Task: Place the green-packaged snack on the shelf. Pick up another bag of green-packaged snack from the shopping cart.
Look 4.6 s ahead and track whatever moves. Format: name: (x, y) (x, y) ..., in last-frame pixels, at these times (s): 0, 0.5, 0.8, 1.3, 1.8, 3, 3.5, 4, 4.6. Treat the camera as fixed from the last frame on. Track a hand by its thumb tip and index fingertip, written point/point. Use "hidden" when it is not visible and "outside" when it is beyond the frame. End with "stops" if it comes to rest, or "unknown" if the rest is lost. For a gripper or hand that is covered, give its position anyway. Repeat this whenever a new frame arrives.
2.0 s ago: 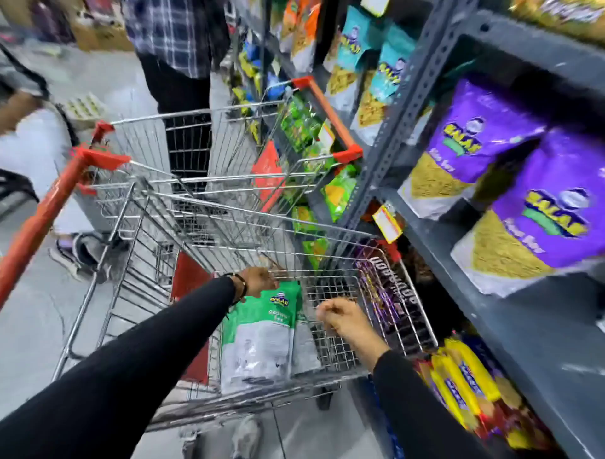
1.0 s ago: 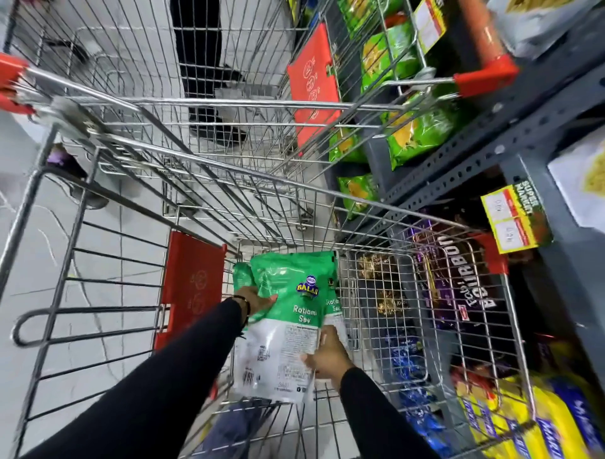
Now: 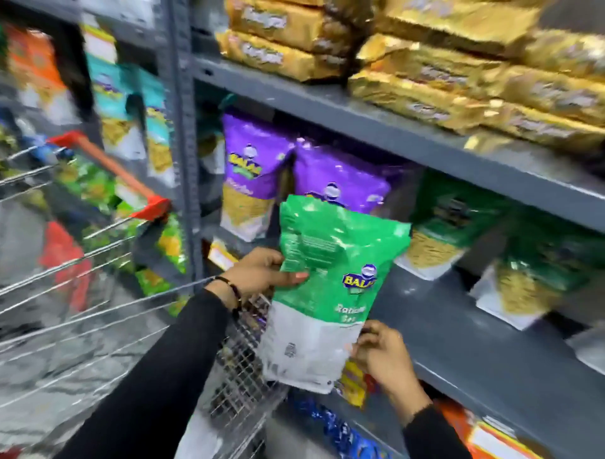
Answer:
green Balaji Ratlami Sev bag: (326, 291) (458, 274) (450, 278) (451, 280) (470, 291) (460, 283) stops
green Balaji Ratlami Sev bag: (209, 419) (209, 419) (209, 419) (209, 419) (209, 419) (209, 419) (186, 451) (189, 432) (212, 354)
left hand: (307, 283)/(307, 280) (446, 256)/(419, 254) (445, 258)/(417, 259) (458, 289)/(435, 261) (444, 262)/(426, 246) (155, 366)/(155, 370) (132, 432)/(110, 447) (132, 414)/(109, 423) (173, 303)/(127, 311)
right hand: (348, 356)/(349, 338) (475, 332)/(472, 318) (470, 327)/(476, 312) (411, 328)/(448, 311) (480, 336)/(480, 317) (202, 387)/(202, 379) (191, 430)/(192, 414) (177, 430)/(178, 408) (210, 384)/(214, 357)

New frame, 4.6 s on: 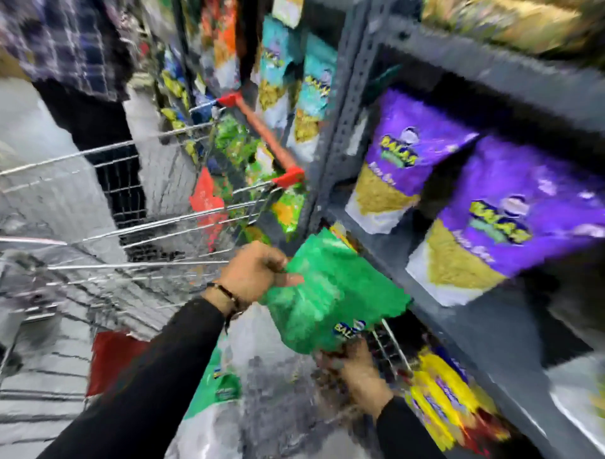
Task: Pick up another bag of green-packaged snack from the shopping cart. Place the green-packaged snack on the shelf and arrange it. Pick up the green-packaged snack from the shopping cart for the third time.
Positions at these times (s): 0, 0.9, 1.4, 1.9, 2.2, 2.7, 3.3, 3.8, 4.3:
green Balaji Ratlami Sev bag: (307, 333) outside outside outside outside outside hidden hidden hidden
left hand: (307, 282)/(271, 278) outside outside outside outside outside (371, 343)/(371, 333) (191, 371)/(179, 374) (210, 380)/(188, 384)
right hand: (312, 369)/(319, 343) outside outside outside outside outside (401, 354)/(407, 354) (254, 393)/(250, 395) (224, 414)/(234, 400)

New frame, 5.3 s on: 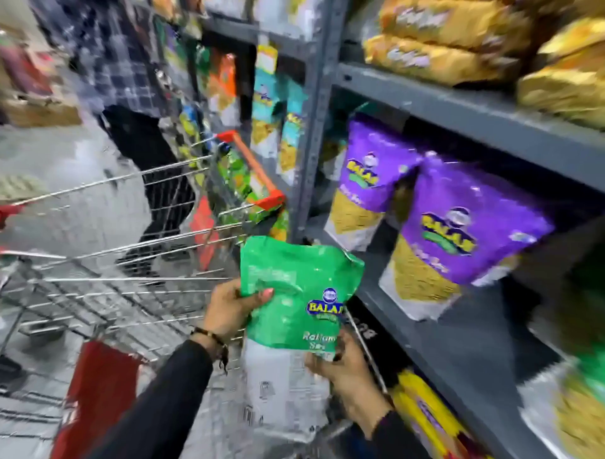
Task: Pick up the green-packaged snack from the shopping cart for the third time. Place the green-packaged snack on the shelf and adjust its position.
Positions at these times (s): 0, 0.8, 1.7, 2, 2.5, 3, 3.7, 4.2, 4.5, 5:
green Balaji Ratlami Sev bag: (574, 407) (574, 407) (574, 407) (574, 407) (574, 407) (574, 407) (574, 407) outside outside (596, 366)
green Balaji Ratlami Sev bag: (293, 336) hidden hidden hidden outside outside outside stops
left hand: (271, 298)/(276, 292) outside unknown

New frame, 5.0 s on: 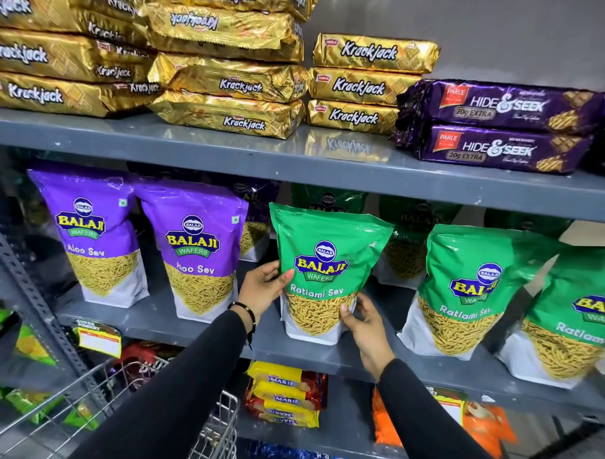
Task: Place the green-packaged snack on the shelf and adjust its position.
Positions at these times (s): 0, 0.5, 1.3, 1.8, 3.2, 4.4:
green Balaji Ratlami Sev bag: (468, 291) (468, 291) (460, 293) (441, 295) stops
green Balaji Ratlami Sev bag: (567, 319) (567, 319) (567, 319) (567, 319) (556, 316) (548, 315)
left hand: (291, 278)/(292, 262) (293, 273)/(280, 258) (431, 311)/(426, 293) (407, 316)/(411, 306) (554, 356)/(526, 318) (555, 368)/(511, 320)
right hand: (340, 307)/(346, 291) (345, 309)/(355, 293) (477, 329)/(480, 314) (456, 335)/(457, 324) (602, 372)/outside (594, 371)/outside

